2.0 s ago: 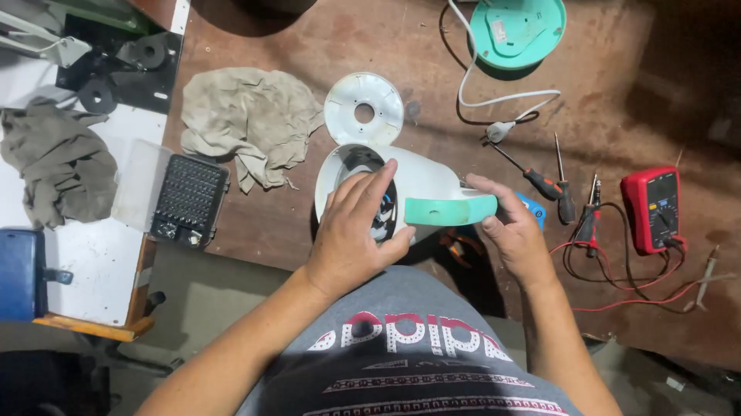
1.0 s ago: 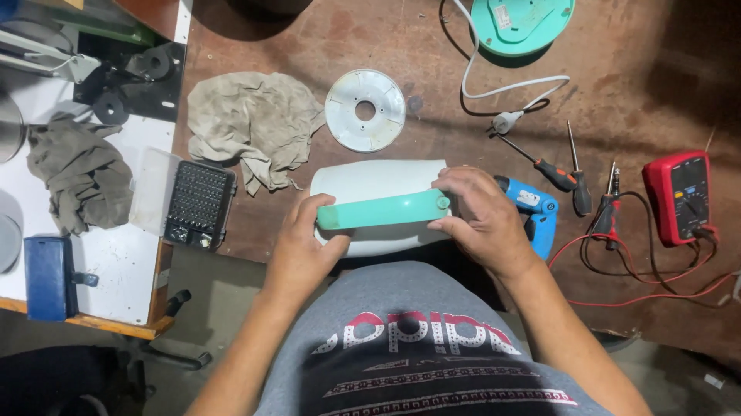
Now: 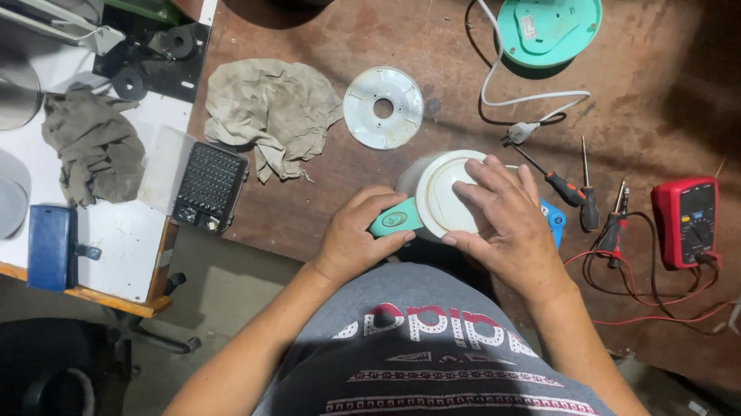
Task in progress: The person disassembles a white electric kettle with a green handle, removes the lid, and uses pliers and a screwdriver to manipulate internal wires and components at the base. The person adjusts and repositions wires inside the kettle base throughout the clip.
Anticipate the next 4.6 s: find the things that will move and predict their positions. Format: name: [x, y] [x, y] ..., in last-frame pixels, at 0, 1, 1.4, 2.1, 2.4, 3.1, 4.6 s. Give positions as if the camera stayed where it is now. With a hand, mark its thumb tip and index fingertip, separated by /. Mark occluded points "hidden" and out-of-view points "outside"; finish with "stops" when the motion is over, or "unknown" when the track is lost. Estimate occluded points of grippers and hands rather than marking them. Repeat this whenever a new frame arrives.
white electric kettle with green handle: [442, 196] [443, 200] [437, 190] [424, 170] [427, 163] [438, 164] [432, 168]
screwdriver with dark grey handle: [587, 190] [587, 190] [587, 190] [596, 197] [584, 186] [476, 264] [450, 258]
left hand: [413, 235]/[406, 196] [411, 232]/[405, 200] [407, 232]/[387, 206] [408, 217]/[376, 197] [405, 208]/[378, 188] [434, 207]/[403, 185] [446, 217]/[412, 191]
right hand: [440, 242]/[455, 186] [449, 248]/[465, 192] [542, 280]/[549, 264] [585, 216]/[593, 202] [571, 206]/[586, 197] [509, 276]/[495, 251] [499, 302]/[481, 255]

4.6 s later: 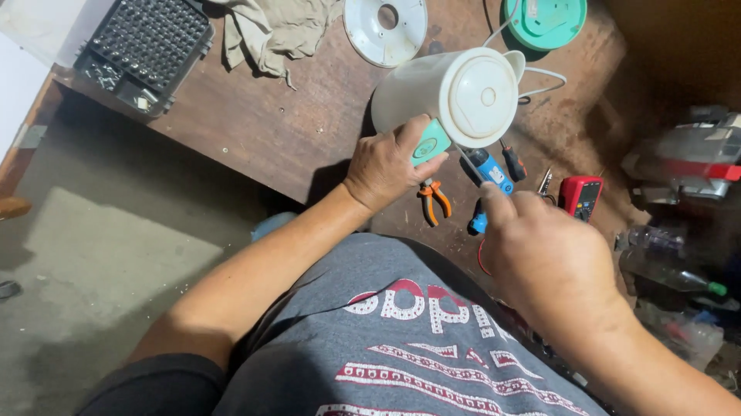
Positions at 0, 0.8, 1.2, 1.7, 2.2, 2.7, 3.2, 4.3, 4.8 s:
white electric kettle with green handle: [449, 99] [457, 105] [473, 105] [481, 120] [475, 119] [471, 118] [500, 120] [432, 137] [419, 134]
screwdriver with dark grey handle: [482, 181] [522, 196] [522, 185] [557, 160] [566, 131] [545, 139] [497, 189] [477, 207] [494, 185]
left hand: [444, 156]/[424, 118] [436, 164]/[415, 110] [479, 129]/[481, 82] [490, 117]/[493, 70] [474, 109]/[484, 64] [472, 110]/[482, 58] [457, 59]/[466, 109] [345, 47]/[358, 118] [316, 45]/[333, 116]
right hand: [503, 234]/[493, 190] [518, 219]/[519, 188] [521, 199]/[506, 175] [560, 174]/[538, 145] [585, 141]/[550, 128] [559, 149]/[524, 133] [490, 205]/[478, 181] [473, 227]/[443, 202] [495, 208]/[466, 183]

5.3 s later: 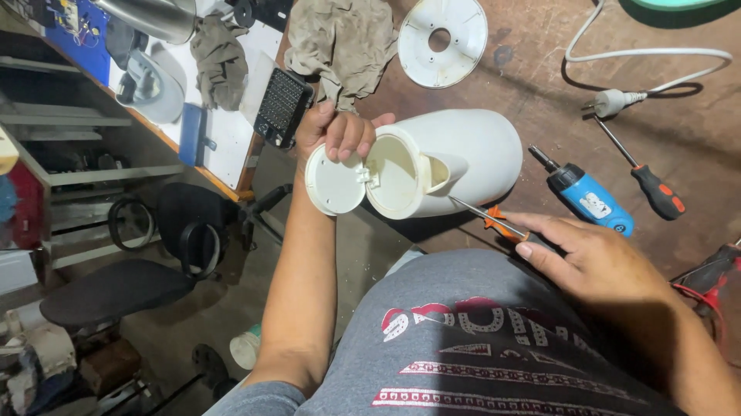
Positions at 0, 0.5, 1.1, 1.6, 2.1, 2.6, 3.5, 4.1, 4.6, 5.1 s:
white electric kettle with green handle: [438, 164] [445, 173] [459, 173] [439, 184] [472, 152] [438, 134] [438, 101] [428, 120] [432, 136] [437, 146]
screwdriver with dark grey handle: [512, 229] [529, 238] [575, 241] [589, 256] [560, 220] [540, 224] hidden hidden hidden hidden
left hand: [330, 104]/[332, 155] [357, 108]/[354, 162] [429, 88]/[429, 142] [376, 139]/[414, 124] [416, 178]/[408, 140] [413, 155]/[409, 113] [432, 99]/[462, 52] [402, 60]/[439, 18] [432, 54]/[448, 61] [414, 69]/[433, 60]
right hand: [526, 249]/[503, 215] [535, 262]/[521, 230] [575, 272]/[569, 241] [577, 287]/[574, 256] [531, 257]/[538, 219] [517, 231]/[541, 199] [432, 155]/[449, 127] [554, 118]/[515, 119] [536, 141]/[520, 144] [514, 184]/[528, 178]

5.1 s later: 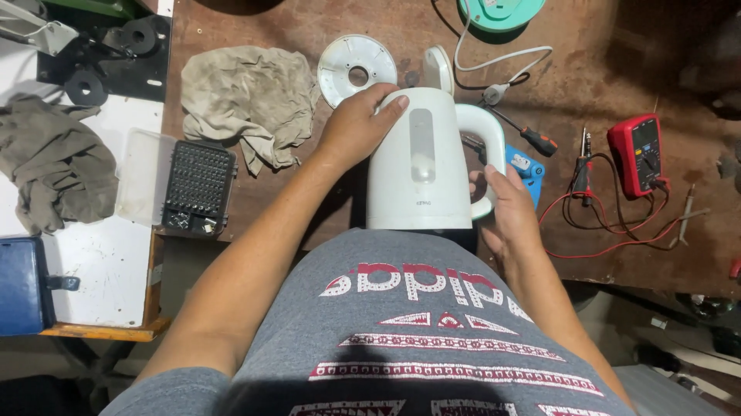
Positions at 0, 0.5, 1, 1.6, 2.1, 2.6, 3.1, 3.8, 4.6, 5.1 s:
white electric kettle with green handle: [419, 162] [416, 158] [398, 185] [387, 177] [377, 175] [434, 172] [434, 192] [427, 210] [431, 215] [434, 213]
left hand: [406, 96]/[399, 90] [377, 128]/[377, 104] [349, 195]/[346, 199] [332, 182]/[329, 186] [316, 161]/[313, 163] [359, 193]/[357, 189] [381, 221]/[377, 212] [435, 192]/[406, 182] [410, 187]/[417, 181] [397, 203]/[395, 189]
right hand: [487, 168]/[488, 162] [495, 114]/[485, 103] [416, 115]/[418, 97] [433, 173]/[437, 163] [425, 173]/[426, 157] [487, 159]/[478, 132] [486, 189]/[476, 159] [460, 200]/[453, 165] [462, 186]/[445, 160] [477, 187]/[443, 164]

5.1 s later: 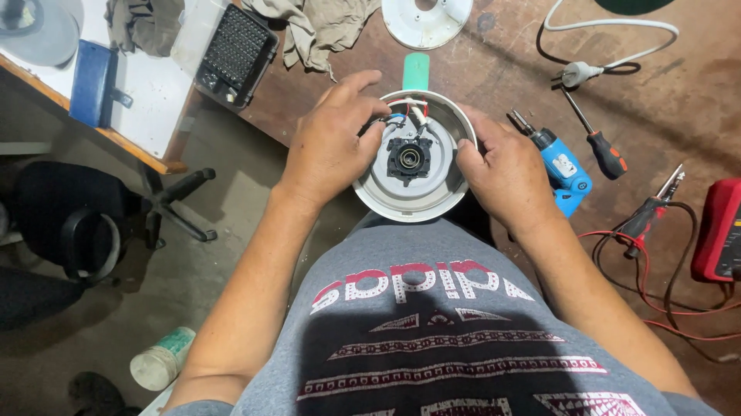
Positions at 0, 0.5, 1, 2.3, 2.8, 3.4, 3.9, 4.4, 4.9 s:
small white wire insulation sleeve: [418, 116] [418, 116] [418, 116] [420, 105] [408, 111] [415, 121] [409, 115] [406, 108] [404, 101]
left hand: [376, 128]/[384, 115] [385, 126]/[391, 106] [391, 111]/[378, 127] [408, 103]/[402, 110] [387, 113]/[386, 120] [411, 127]/[408, 120] [404, 124]/[403, 109] [391, 131]/[417, 103] [403, 124]/[398, 125]
right hand: [469, 148]/[447, 109] [466, 147]/[449, 108] [468, 147]/[449, 107] [478, 138]/[456, 110] [467, 141]/[447, 103] [465, 143]/[446, 104] [464, 143]/[449, 108] [466, 145]/[451, 110] [467, 145]/[460, 119]

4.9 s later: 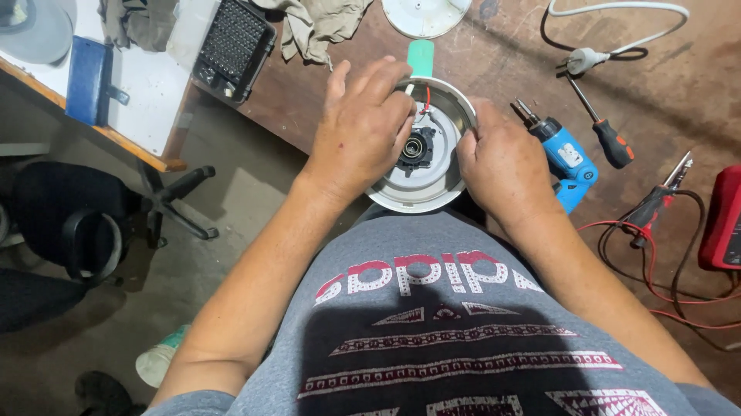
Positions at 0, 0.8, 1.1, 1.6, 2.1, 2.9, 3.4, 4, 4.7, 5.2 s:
white electric kettle with green handle: [416, 146] [413, 151] [417, 152] [412, 155] [411, 155] [412, 160] [419, 148] [440, 139] [379, 110] [400, 116]
small white wire insulation sleeve: [409, 91] [411, 107] [402, 107] [399, 117] [409, 111] [384, 155] outside outside outside outside
left hand: [408, 115]/[402, 117] [421, 119]/[408, 105] [395, 120]/[390, 112] [398, 133]/[392, 141] [426, 120]/[408, 133] [383, 165]/[366, 168] [362, 1]/[349, 30] outside [421, 58]/[438, 59] [417, 97]/[430, 75]
right hand: [473, 136]/[466, 110] [464, 146]/[464, 120] [467, 142]/[472, 125] [466, 141]/[467, 127] [466, 142]/[467, 129] [465, 147]/[467, 138] [476, 149]/[479, 123] [485, 157]/[502, 128] [462, 151]/[492, 126] [467, 127]/[481, 106]

